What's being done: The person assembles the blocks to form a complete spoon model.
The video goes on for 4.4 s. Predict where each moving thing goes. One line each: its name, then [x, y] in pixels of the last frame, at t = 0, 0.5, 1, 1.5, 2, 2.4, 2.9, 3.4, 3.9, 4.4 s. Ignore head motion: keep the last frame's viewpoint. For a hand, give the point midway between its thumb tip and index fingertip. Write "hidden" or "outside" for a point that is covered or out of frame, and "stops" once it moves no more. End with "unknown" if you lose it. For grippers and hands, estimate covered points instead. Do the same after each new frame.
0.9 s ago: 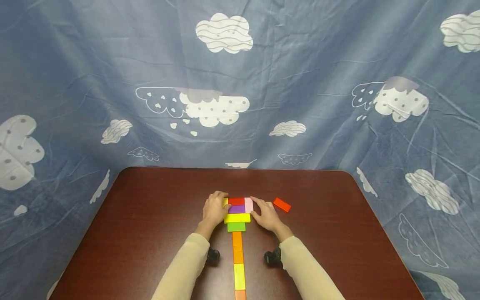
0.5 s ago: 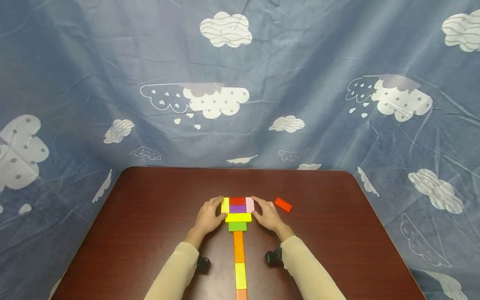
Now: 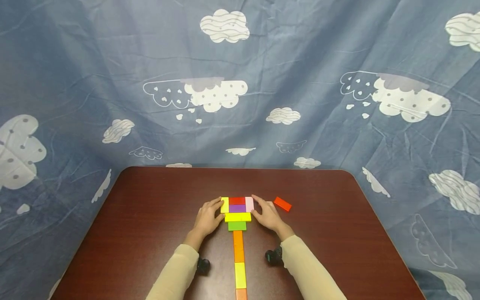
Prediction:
red rectangular block: [283, 203] [283, 203] [283, 203] [288, 209] [287, 205] [281, 194] [266, 190] [250, 190] [243, 192] [243, 193]
right hand: [262, 205] [270, 206] [297, 204] [302, 213] [301, 209] [295, 197] [279, 191] [263, 190] [255, 191] [256, 193]

